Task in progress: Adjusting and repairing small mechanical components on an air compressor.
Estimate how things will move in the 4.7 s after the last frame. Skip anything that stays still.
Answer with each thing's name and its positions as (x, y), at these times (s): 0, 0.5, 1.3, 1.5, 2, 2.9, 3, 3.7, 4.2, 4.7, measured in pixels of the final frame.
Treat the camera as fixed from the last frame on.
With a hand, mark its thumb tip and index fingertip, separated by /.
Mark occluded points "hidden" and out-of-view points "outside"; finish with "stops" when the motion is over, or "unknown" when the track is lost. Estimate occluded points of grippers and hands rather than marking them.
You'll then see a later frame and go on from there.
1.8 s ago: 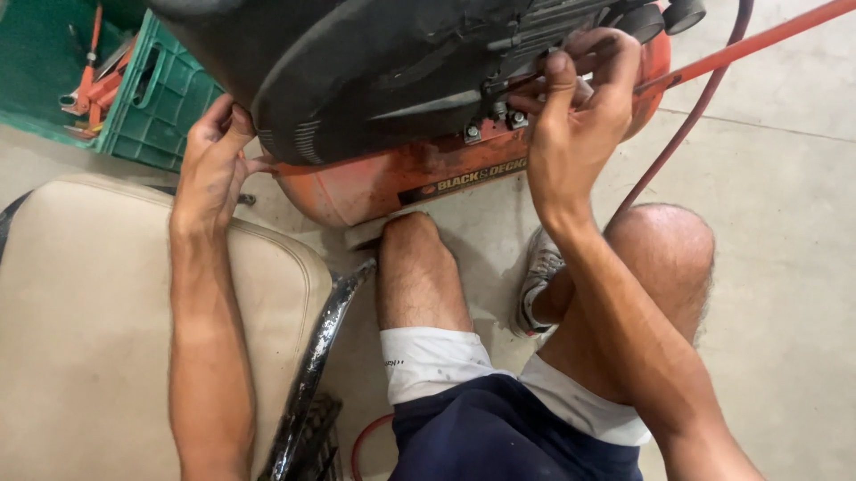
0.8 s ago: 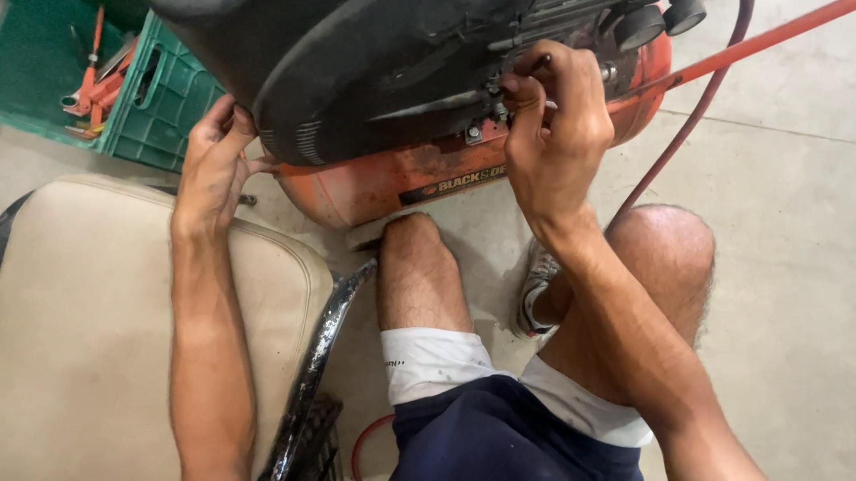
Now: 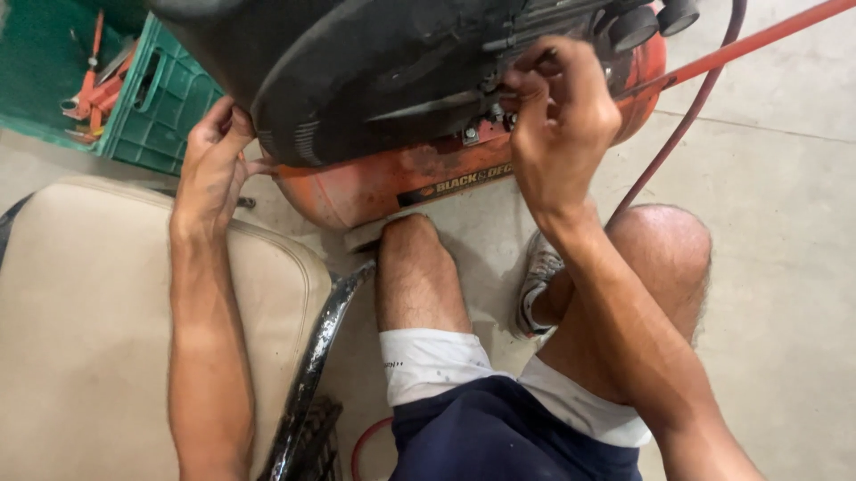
small metal hex key: (535, 64) (530, 72) (503, 103) (503, 105) (526, 96) (515, 81) (509, 83) (511, 65) (514, 71) (513, 96)
right hand: (531, 72)/(529, 52) (551, 48)/(567, 47) (520, 94)/(515, 111) (518, 97)/(511, 108) (516, 99)/(514, 98) (526, 58)/(545, 52) (522, 65)/(535, 59) (506, 71)/(500, 59) (530, 42)/(549, 42) (523, 107)/(522, 103)

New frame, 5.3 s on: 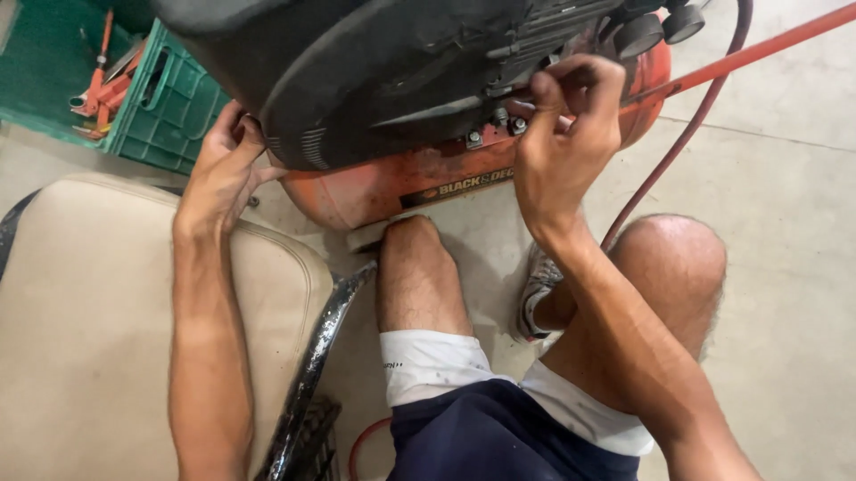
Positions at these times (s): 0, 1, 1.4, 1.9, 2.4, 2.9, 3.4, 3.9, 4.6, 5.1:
small metal hex key: (527, 90) (546, 83) (511, 104) (512, 105) (526, 101) (549, 94) (536, 98) (559, 82) (508, 110) (514, 123)
left hand: (258, 125)/(267, 96) (264, 127)/(266, 95) (251, 121)/(266, 93) (260, 129)/(263, 95) (263, 129)/(263, 90) (264, 125)/(269, 96) (265, 129)/(266, 92) (264, 128)/(269, 95) (260, 110)/(264, 91) (265, 107)/(264, 86)
right hand: (541, 76)/(559, 70) (570, 66)/(580, 67) (539, 100)/(523, 114) (538, 107)/(532, 106) (587, 83)/(591, 80) (561, 81)/(580, 76) (525, 92)/(530, 86) (583, 68)/(579, 71) (528, 98)/(515, 117) (538, 106)/(533, 116)

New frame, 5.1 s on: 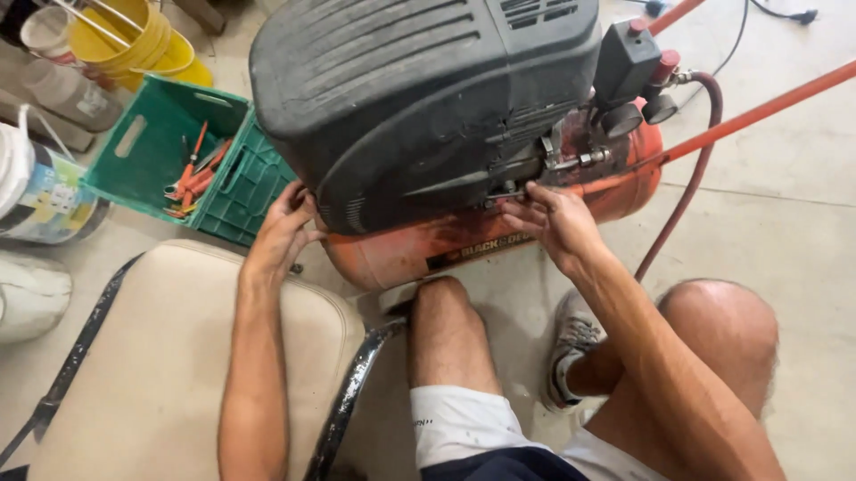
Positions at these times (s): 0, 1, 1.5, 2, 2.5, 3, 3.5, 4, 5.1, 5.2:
small metal hex key: (511, 195) (523, 177) (527, 174) (530, 171) (511, 186) (514, 177) (535, 180) (534, 173) (509, 169) (506, 166)
left hand: (315, 195)/(314, 180) (314, 209)/(318, 188) (315, 212)/(318, 189) (315, 217)/(316, 192) (314, 201)/(317, 188) (314, 214)/(315, 189) stops
right hand: (528, 181)/(527, 189) (529, 170)/(548, 166) (494, 183)/(504, 176) (546, 155)/(559, 152) (537, 177)/(534, 187) (500, 172)/(519, 177) (555, 162)/(563, 161) (554, 160)/(562, 162) (518, 152)/(535, 150) (506, 164)/(508, 156)

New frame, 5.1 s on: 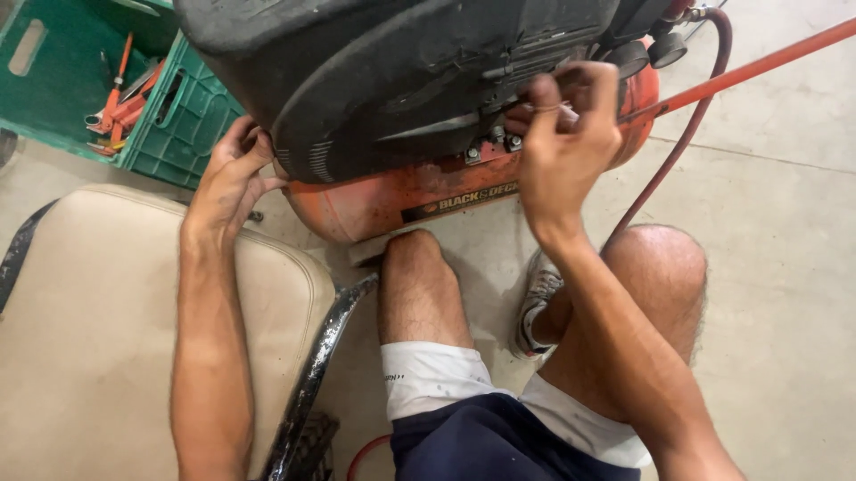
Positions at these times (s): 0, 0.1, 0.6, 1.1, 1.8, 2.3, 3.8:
small metal hex key: (519, 98) (516, 93) (533, 85) (529, 112) hidden hidden hidden
left hand: (270, 143)/(273, 112) (269, 142)/(272, 112) (275, 146)/(275, 113) (274, 145)/(273, 113) (262, 135)/(266, 119) (267, 136)/(271, 120) (213, 134)/(247, 131)
right hand: (534, 76)/(554, 74) (514, 91)/(521, 80) (552, 66)/(563, 64) (550, 108)/(543, 112) (518, 131)/(534, 101) (487, 156)/(518, 124) (639, 216)/(649, 203)

